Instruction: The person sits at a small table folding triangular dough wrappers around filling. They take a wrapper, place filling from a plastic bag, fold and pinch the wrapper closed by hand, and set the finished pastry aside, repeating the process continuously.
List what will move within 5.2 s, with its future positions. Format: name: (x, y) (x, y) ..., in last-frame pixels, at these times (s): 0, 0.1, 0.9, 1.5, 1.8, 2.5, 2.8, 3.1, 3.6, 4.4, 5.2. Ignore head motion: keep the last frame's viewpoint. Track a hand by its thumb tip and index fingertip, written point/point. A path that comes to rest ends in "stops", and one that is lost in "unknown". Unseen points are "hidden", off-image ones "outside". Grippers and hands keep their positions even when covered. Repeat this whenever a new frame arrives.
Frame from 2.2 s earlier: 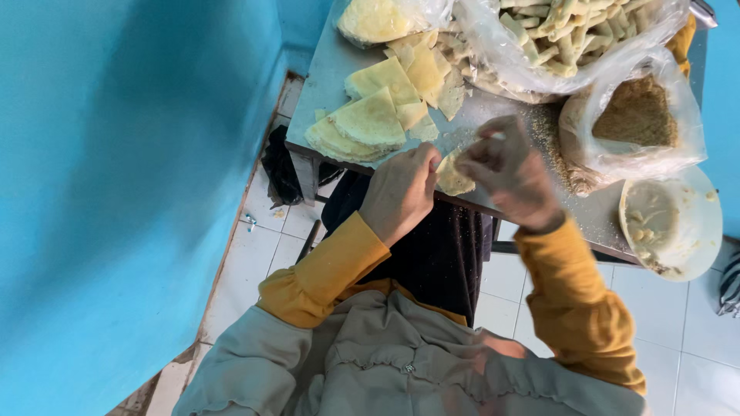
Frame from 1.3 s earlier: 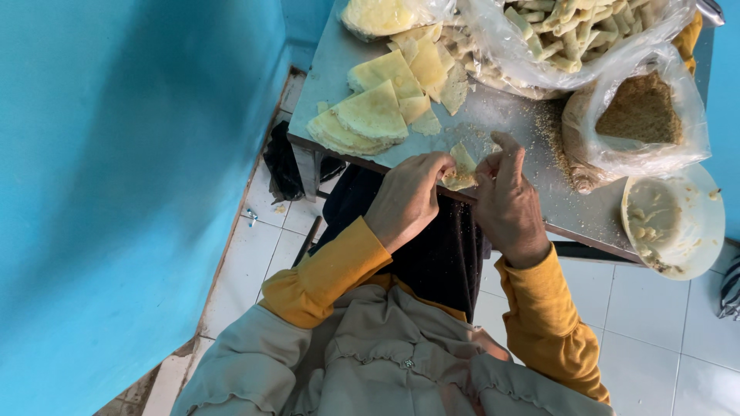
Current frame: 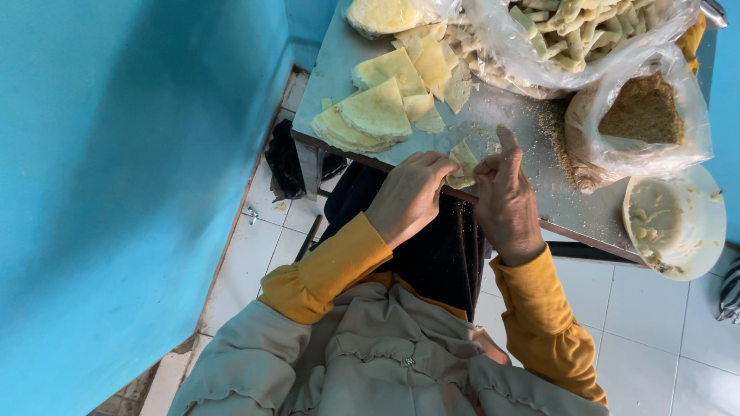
small stack of dough wrappers: (376, 110) (376, 110) (376, 110) (376, 110) (376, 110) (376, 110) (376, 110) (376, 110) (376, 110) (385, 111) (425, 110)
left hand: (439, 182)/(452, 167) (440, 181)/(453, 167) (442, 181)/(456, 169) (443, 184)/(451, 172) (452, 169)/(458, 159) (443, 164)/(450, 152) (450, 153)/(451, 144) (445, 161)/(445, 153) (444, 178)/(441, 156) (384, 103)/(380, 85) (422, 119)/(414, 80)
right hand: (485, 176)/(504, 127) (487, 174)/(500, 126) (498, 177)/(513, 123) (478, 178)/(487, 133) (467, 170)/(481, 126) (473, 155)/(488, 110) (471, 155)/(493, 106) (471, 159)/(488, 122) (463, 160)/(480, 123) (573, 52)/(573, 19) (456, 110)/(492, 62)

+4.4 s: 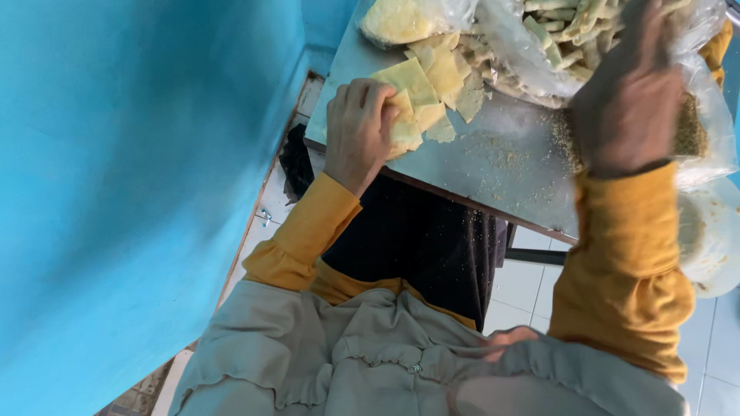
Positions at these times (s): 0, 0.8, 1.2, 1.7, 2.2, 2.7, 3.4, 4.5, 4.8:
small stack of dough wrappers: (397, 119) (437, 118) (458, 128) (466, 143) (463, 148) (459, 147) (384, 104) (385, 115) (385, 115)
triangular dough wrapper: hidden hidden hidden hidden hidden hidden (482, 160) (475, 181) (471, 181)
left hand: (396, 110)/(392, 92) (434, 127)/(426, 88) (452, 147)/(449, 113) (462, 161)/(462, 138) (460, 161)/(453, 153) (455, 162)/(451, 159) (418, 140)/(433, 117) (446, 205)/(450, 188) (446, 197)/(443, 190)
right hand: (591, 60)/(590, 27) (469, 117)/(506, 70) (472, 154)/(513, 111) (471, 165)/(524, 125) (479, 170)/(530, 123) (469, 169)/(525, 131) (486, 165)/(513, 129) (651, 282)/(664, 275) (529, 202)/(514, 180)

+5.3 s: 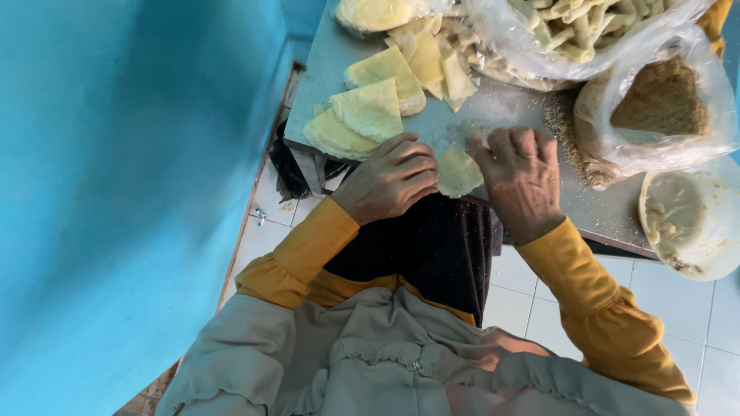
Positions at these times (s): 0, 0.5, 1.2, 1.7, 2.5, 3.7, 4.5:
triangular dough wrapper: (458, 172) (453, 173) (459, 172) (451, 173) (458, 169) (456, 160) (459, 154)
left hand: (433, 190)/(433, 182) (430, 192)/(429, 181) (434, 189)/(433, 180) (433, 188)/(433, 178) (441, 189)/(441, 169) (443, 180)/(452, 166) (446, 168)/(451, 153)
right hand: (481, 169)/(472, 141) (646, 121)/(618, 112) (621, 98)/(672, 61) (462, 173)/(476, 145) (486, 172)/(493, 134) (466, 169)/(476, 119) (470, 154)/(474, 125)

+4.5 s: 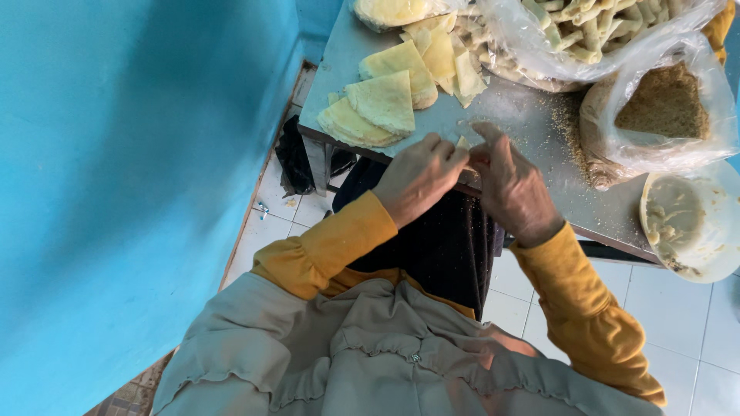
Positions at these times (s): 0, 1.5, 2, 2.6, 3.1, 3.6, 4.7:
small stack of dough wrappers: (384, 102) (392, 106) (380, 106) (404, 94) (429, 112) (426, 126) (381, 102)
triangular dough wrapper: (465, 153) (461, 135) hidden hidden hidden hidden hidden
triangular dough wrapper: hidden hidden hidden hidden hidden (468, 137) (454, 153)
left hand: (451, 166)/(456, 151) (380, 118)/(388, 69) (358, 113)/(360, 72) (425, 119)/(393, 93) (438, 138)/(424, 111) (410, 125)/(416, 119) (428, 189)/(436, 170)
right hand: (476, 153)/(481, 124) (467, 139)/(471, 92) (406, 119)/(403, 74) (430, 114)/(451, 69) (447, 135)/(472, 93) (486, 133)/(499, 103) (629, 265)/(654, 226)

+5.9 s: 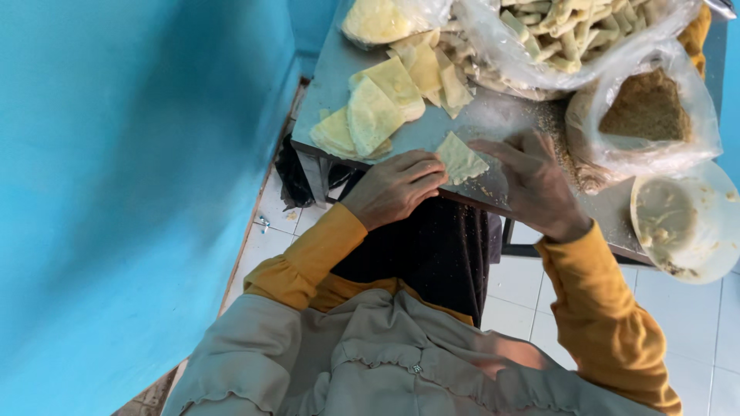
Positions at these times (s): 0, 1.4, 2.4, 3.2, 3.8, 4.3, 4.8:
triangular dough wrapper: (460, 161) (454, 164) (458, 161) (459, 157) (456, 143) (454, 149) (456, 139)
left hand: (436, 196)/(442, 180) (430, 172)/(417, 163) (436, 170)/(427, 163) (439, 186)/(451, 170) (439, 174)/(449, 155) (448, 157)/(443, 151) (437, 162)/(447, 150)
right hand: (504, 165)/(474, 145) (601, 99)/(633, 85) (492, 156)/(490, 145) (489, 167)/(481, 128) (462, 157)/(464, 114) (464, 149)/(465, 115) (465, 156)/(470, 133)

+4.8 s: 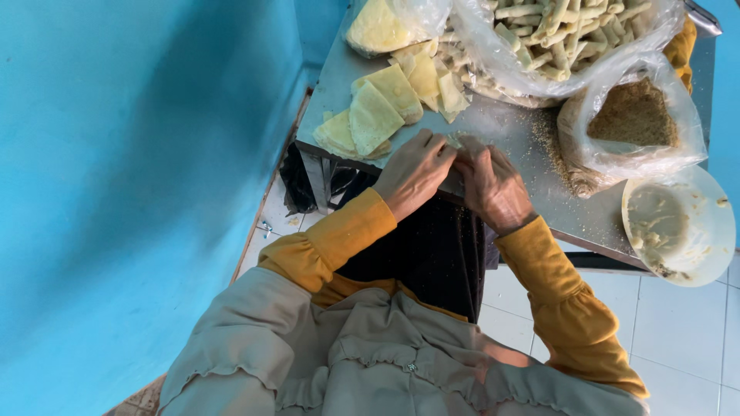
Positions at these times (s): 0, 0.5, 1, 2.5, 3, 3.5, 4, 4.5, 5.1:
small stack of dough wrappers: (372, 118) (372, 118) (372, 118) (385, 110) (389, 117) (377, 118) stops
triangular dough wrapper: hidden hidden hidden hidden (498, 115) (466, 167) (460, 169) stops
left hand: (436, 168)/(446, 156) (436, 166)/(441, 149) (439, 184)/(436, 157) (378, 120)/(381, 91) (376, 114)/(382, 92) (443, 202)/(439, 182) (428, 203)/(432, 184) stops
right hand: (463, 162)/(467, 138) (458, 156)/(465, 123) (469, 170)/(471, 146) (408, 126)/(435, 90) (524, 111)/(536, 82) (532, 199)/(541, 164) (626, 278)/(644, 254) (632, 282)/(639, 267) (647, 283)/(641, 265)

